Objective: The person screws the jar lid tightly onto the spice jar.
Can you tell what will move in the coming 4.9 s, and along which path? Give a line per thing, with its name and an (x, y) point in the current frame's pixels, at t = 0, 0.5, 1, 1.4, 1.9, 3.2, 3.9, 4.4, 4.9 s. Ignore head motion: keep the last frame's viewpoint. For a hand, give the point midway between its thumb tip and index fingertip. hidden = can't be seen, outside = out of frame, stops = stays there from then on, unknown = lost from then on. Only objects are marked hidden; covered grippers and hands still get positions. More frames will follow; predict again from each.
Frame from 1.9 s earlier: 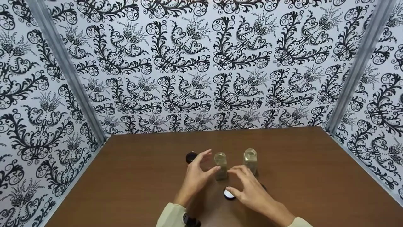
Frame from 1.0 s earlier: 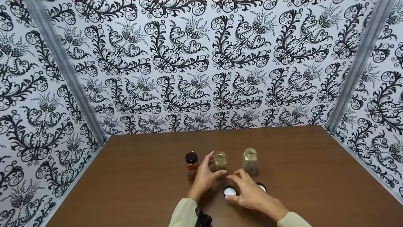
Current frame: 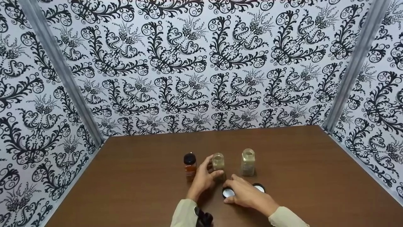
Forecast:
black jar lid: (228, 193) (226, 188) (223, 174) (220, 166) (219, 155) stops
right hand: (225, 198) (225, 192) (221, 177) (218, 168) (219, 154) (219, 156) stops

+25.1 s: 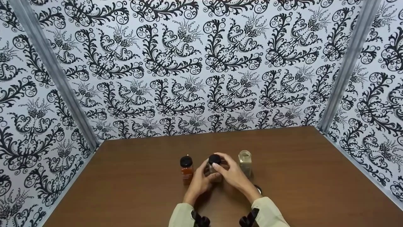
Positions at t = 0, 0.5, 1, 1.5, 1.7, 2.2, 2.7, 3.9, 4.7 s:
left hand: (218, 167) (217, 167) (217, 167) (218, 167) (218, 167) (216, 162) (220, 156) (235, 153) (244, 159)
right hand: (215, 161) (215, 160) (215, 161) (215, 161) (215, 161) (217, 157) (227, 149) (253, 168) (252, 183)

